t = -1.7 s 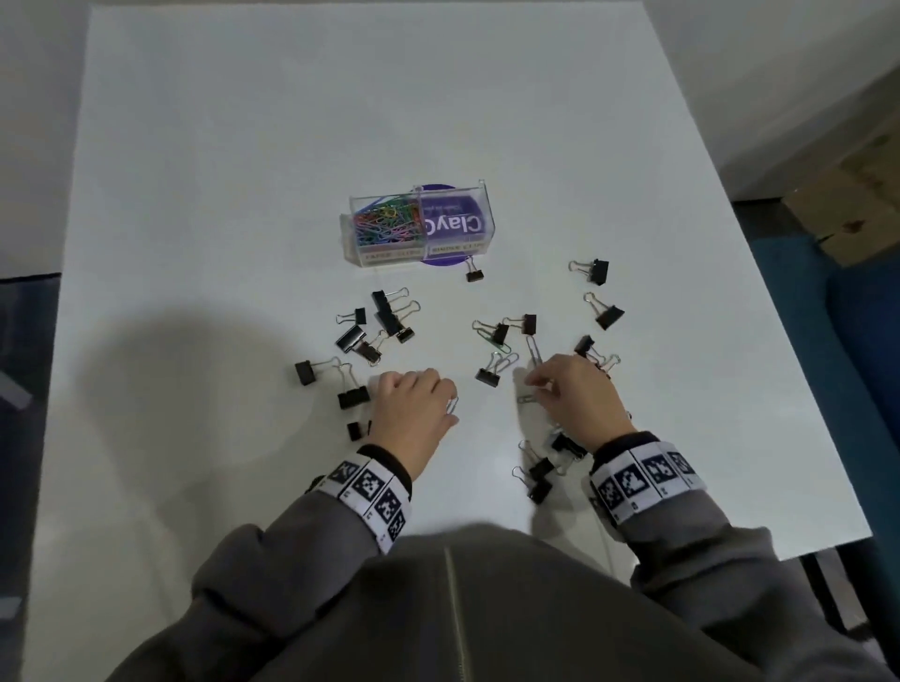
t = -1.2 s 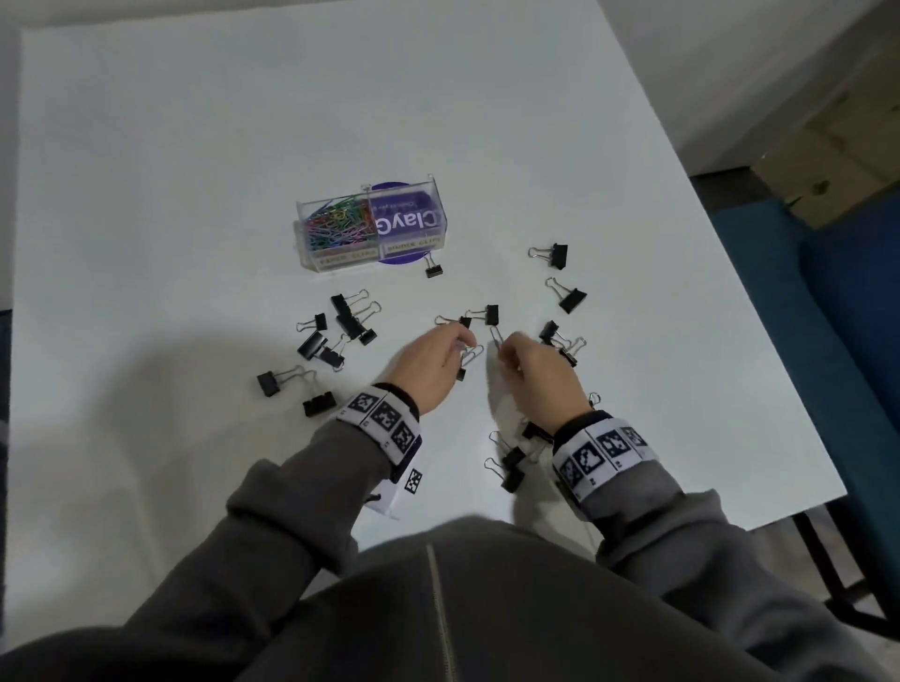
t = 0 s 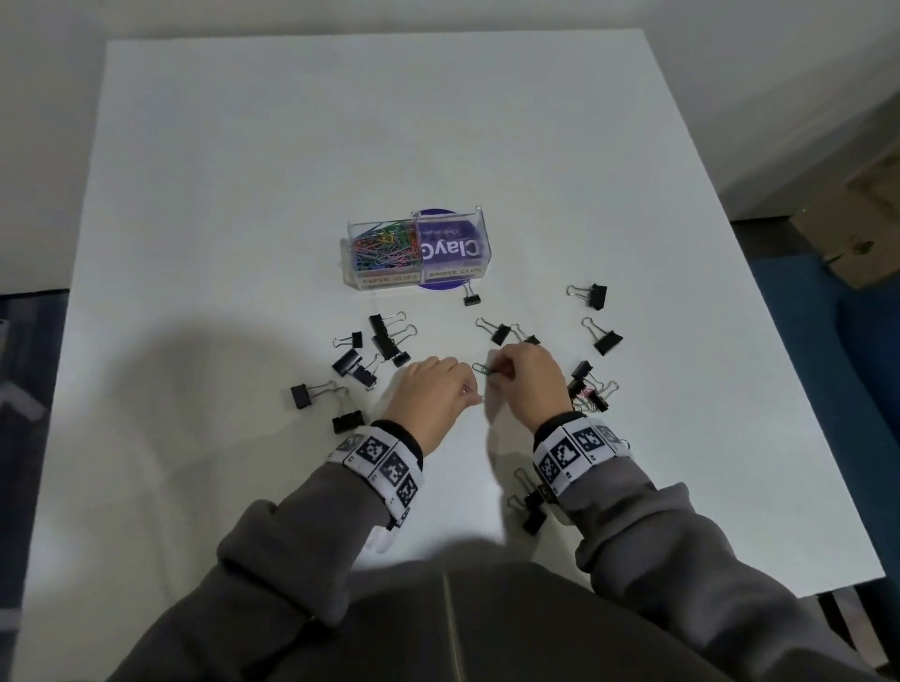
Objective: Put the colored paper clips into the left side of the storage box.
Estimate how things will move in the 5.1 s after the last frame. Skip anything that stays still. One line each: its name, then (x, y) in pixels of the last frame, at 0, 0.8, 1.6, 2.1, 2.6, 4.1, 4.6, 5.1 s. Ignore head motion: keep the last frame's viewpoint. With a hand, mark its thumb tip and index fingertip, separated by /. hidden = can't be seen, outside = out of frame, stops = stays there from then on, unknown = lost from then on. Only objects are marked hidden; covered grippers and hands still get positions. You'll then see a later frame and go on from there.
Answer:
green paper clip: (481, 368) (477, 319) hidden hidden hidden hidden hidden hidden
yellow paper clip: hidden hidden hidden hidden (557, 438) (557, 438) (564, 427) (553, 418)
left hand: (484, 384)/(474, 383) (384, 227)/(375, 223) (405, 399)/(413, 403) (546, 506)/(547, 475) (538, 477)/(533, 463) (533, 437)/(534, 430) (573, 428)/(555, 419) (545, 425)/(549, 424)
right hand: (499, 377)/(487, 376) (480, 343)/(477, 342) (470, 230)/(453, 230) (571, 434)/(573, 430) (612, 418)/(615, 430) (563, 470)/(576, 441) (622, 425)/(630, 414) (603, 476)/(597, 476)

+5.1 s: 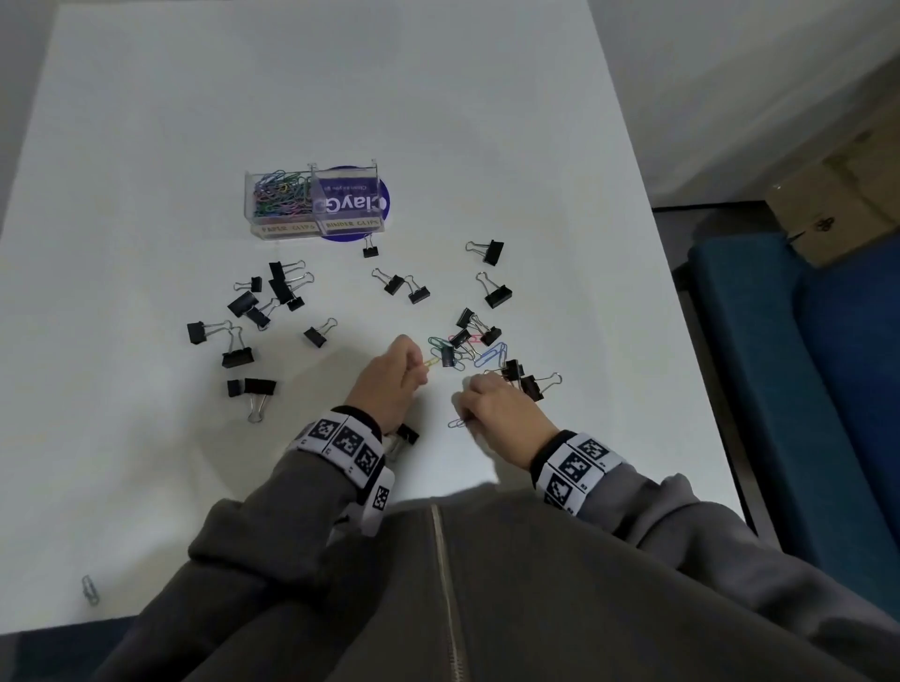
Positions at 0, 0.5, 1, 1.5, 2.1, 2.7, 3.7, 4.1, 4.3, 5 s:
black binder clip: hidden hidden hidden (433, 358) (433, 358) (433, 358) (433, 358) (433, 358) (423, 353) (393, 383)
black binder clip: (491, 335) (491, 335) (491, 335) hidden hidden hidden hidden hidden (481, 330) (508, 322)
yellow paper clip: (429, 363) (490, 336) (454, 344) (376, 309) (283, 268) hidden hidden hidden hidden hidden
blue paper clip: (489, 356) (489, 356) (470, 348) hidden hidden hidden hidden hidden hidden hidden
left hand: (418, 368)/(420, 366) (494, 347)/(489, 333) (457, 346)/(452, 345) (397, 312)/(391, 315) (256, 267)/(277, 264) (287, 177)/(281, 168) (308, 290)/(312, 272) (428, 359)/(446, 332) (425, 375)/(439, 358) (422, 345)/(422, 338)
right hand: (475, 420)/(470, 420) (486, 427)/(480, 426) (509, 327)/(514, 339) (388, 300)/(393, 320) (246, 169)/(275, 189) (320, 157)/(323, 171) (403, 188)/(387, 188) (471, 323)/(457, 316) (454, 334)/(463, 323) (471, 330)/(466, 330)

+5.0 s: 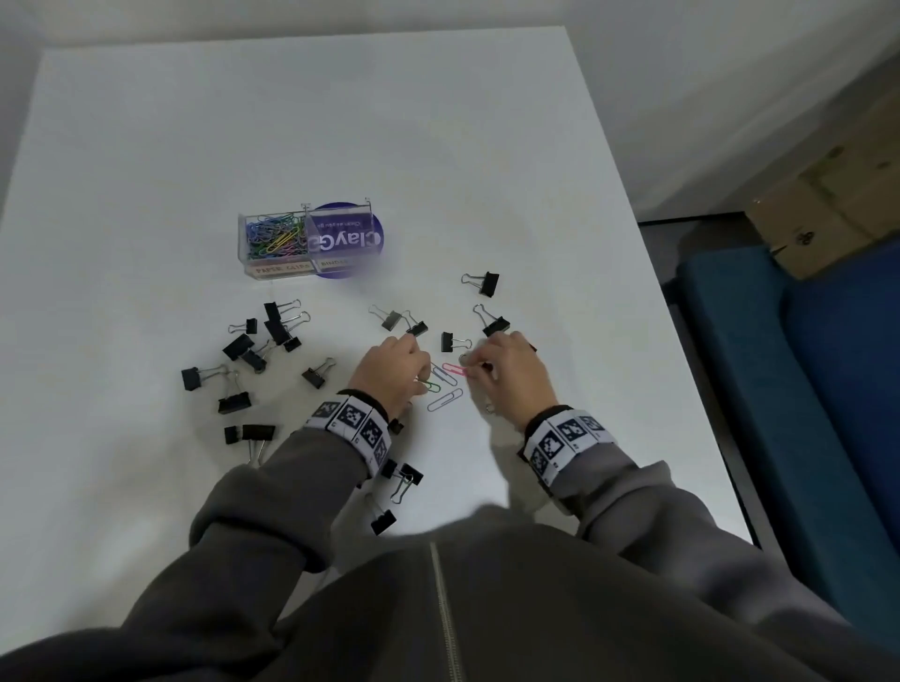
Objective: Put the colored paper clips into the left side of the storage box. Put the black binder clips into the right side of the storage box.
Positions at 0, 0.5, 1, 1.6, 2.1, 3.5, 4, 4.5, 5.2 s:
large black binder clip: (259, 433) (259, 433) (259, 433) (259, 433) (259, 433) (259, 433) (247, 411) (259, 416) (259, 416)
large black binder clip: (238, 346) (238, 346) (238, 346) (238, 346) (238, 346) (238, 346) (238, 346) (238, 346) (301, 329)
black binder clip: hidden hidden (462, 380) (462, 380) (463, 370) (388, 436) stops
black binder clip: (508, 354) (527, 347) stops
pink paper clip: (454, 370) (466, 372) (464, 376) (461, 381) hidden (290, 230) (279, 231) stops
green paper clip: (429, 385) (395, 377) (357, 368) (256, 415) (279, 431) hidden hidden hidden hidden
dark blue paper clip: (444, 401) (444, 401) (418, 403) hidden hidden hidden hidden hidden hidden
left hand: (423, 381)/(422, 373) (436, 370)/(439, 358) (361, 374)/(350, 380) (257, 420)/(267, 423) (268, 438)/(286, 437) (247, 326)/(257, 333) (259, 419)/(242, 394) (242, 390)/(237, 382) (202, 383)/(186, 374)
right hand: (472, 365)/(466, 365) (479, 367)/(482, 370) (423, 420)/(429, 419) (477, 382)/(476, 384) (451, 385)/(464, 394) (301, 224)/(288, 223) (301, 196)/(282, 199) (253, 344)/(240, 330) (303, 346)/(291, 332)

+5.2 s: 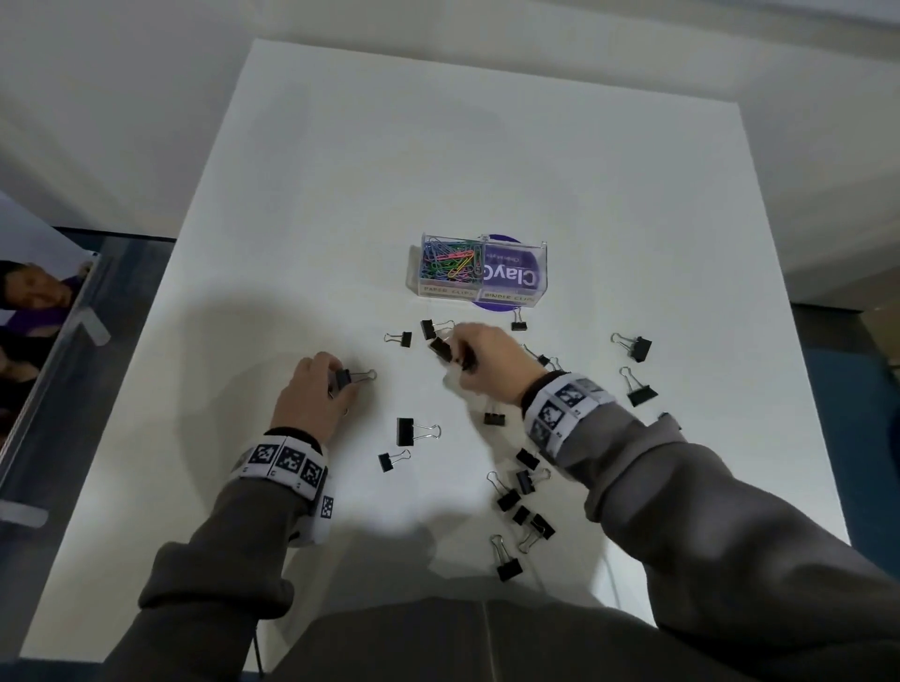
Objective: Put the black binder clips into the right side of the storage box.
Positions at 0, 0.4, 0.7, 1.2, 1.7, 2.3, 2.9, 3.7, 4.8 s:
large black binder clip: (343, 378) (381, 361) (484, 263) hidden hidden hidden hidden hidden hidden
large black binder clip: (467, 357) (535, 245) hidden hidden hidden hidden hidden hidden hidden
large black binder clip: (442, 349) (442, 349) (444, 350) (448, 352) (452, 354) (468, 340) hidden hidden hidden
left hand: (355, 385)/(341, 373) (389, 370)/(384, 356) (488, 266)/(496, 255) (500, 277)/(521, 262) (448, 367)/(449, 346) (468, 347)/(459, 334) (481, 261)/(487, 260) (409, 352)/(397, 341) (421, 441)/(402, 417)
right hand: (464, 374)/(462, 360) (522, 251)/(527, 240) (552, 254)/(543, 242) (556, 344)/(554, 344) (531, 375)/(536, 365) (515, 317)/(536, 320) (548, 306)/(561, 314) (459, 324)/(448, 325) (469, 366)/(478, 354)

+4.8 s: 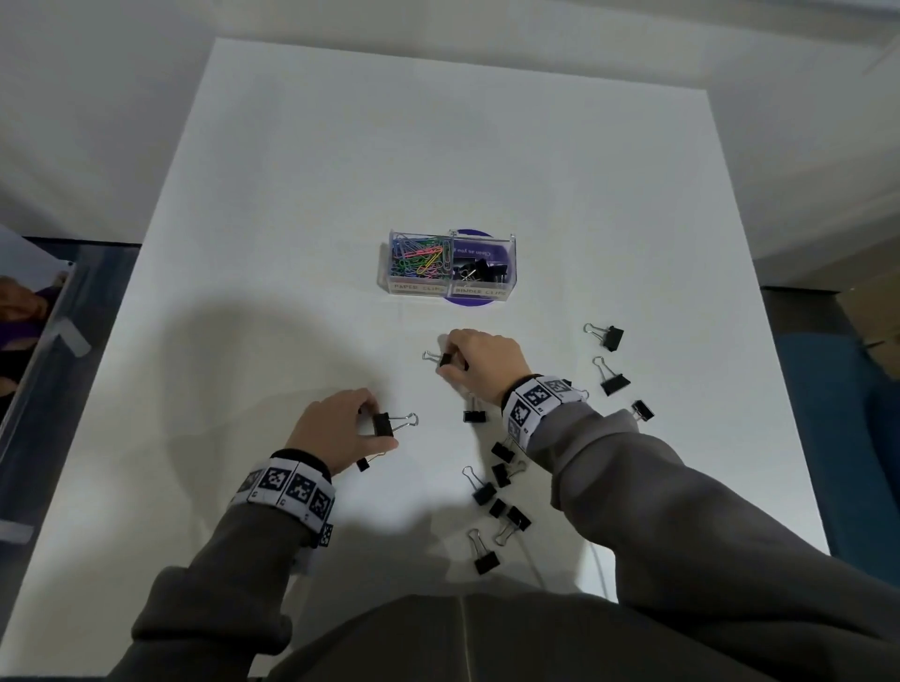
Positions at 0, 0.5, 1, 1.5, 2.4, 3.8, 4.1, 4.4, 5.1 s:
large black binder clip: (382, 423) (417, 364) (489, 268) hidden hidden hidden hidden hidden hidden
black binder clip: (484, 494) (484, 494) (484, 494) (484, 494) (484, 494) (487, 262) hidden hidden hidden
black binder clip: (502, 451) (502, 451) (502, 451) (502, 451) (502, 451) (502, 451) (502, 451) (504, 452) (489, 411)
black binder clip: (501, 475) (501, 475) (501, 475) (501, 475) (501, 475) (501, 475) (501, 475) (501, 475) (505, 457)
left hand: (396, 439)/(376, 416) (432, 374)/(409, 362) (489, 258)/(476, 240) (402, 416)/(382, 412) (469, 491)/(477, 454) (484, 267)/(474, 262) (501, 297)/(502, 281) (523, 453)/(504, 420) (489, 419)/(497, 420)
right hand: (441, 362)/(450, 350) (487, 251)/(491, 239) (529, 332)/(520, 315) (491, 387)/(484, 383) (521, 376)/(530, 376) (547, 309)/(537, 297) (598, 356)/(589, 344) (557, 387)/(559, 375) (594, 395)/(612, 391)

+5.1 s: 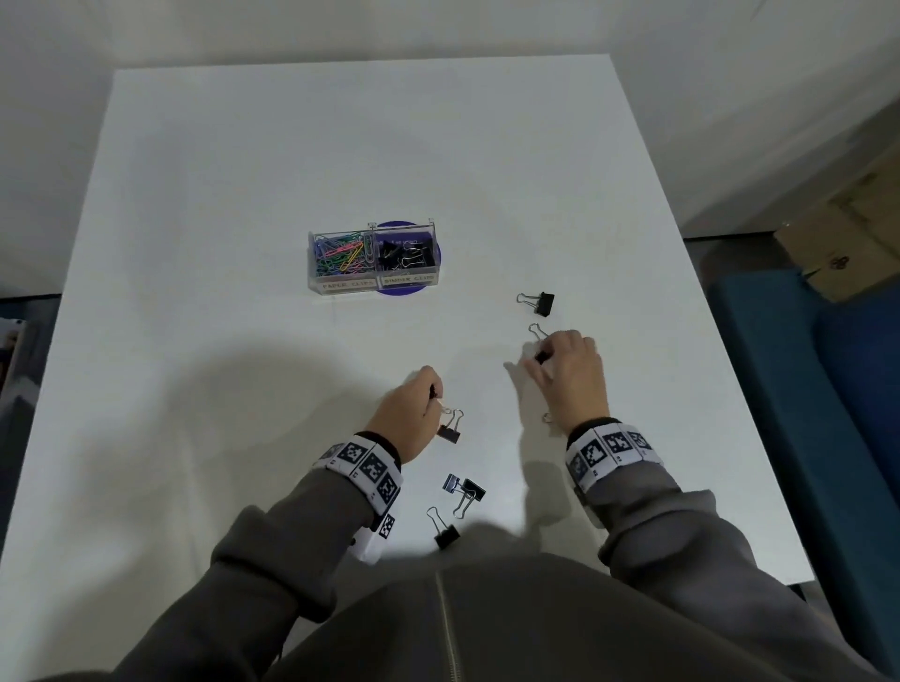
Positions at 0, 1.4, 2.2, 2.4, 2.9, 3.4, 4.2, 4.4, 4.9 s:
large black binder clip: (544, 304) hidden (532, 279) (542, 319) (529, 397) hidden hidden hidden hidden
large black binder clip: (544, 354) (470, 237) hidden hidden hidden hidden hidden hidden hidden
black binder clip: (447, 536) (447, 536) (447, 536) (449, 532) (441, 511) (442, 471) (369, 278) (393, 242) hidden
black binder clip: (449, 433) (410, 237) hidden hidden hidden hidden hidden hidden hidden
left hand: (430, 399)/(435, 399) (416, 239)/(401, 231) (439, 509)/(427, 462) (454, 542)/(441, 485) (461, 536)/(447, 505) (456, 491)/(454, 467) (383, 280)/(370, 276) (401, 246)/(389, 233) (404, 232)/(419, 210)
right hand: (528, 360)/(545, 354) (452, 235)/(455, 230) (529, 283)/(527, 268) (545, 326)/(535, 312) (520, 404)/(507, 395) (482, 498)/(461, 469) (393, 226)/(416, 233) (464, 233)/(453, 221) (437, 227)/(441, 210)

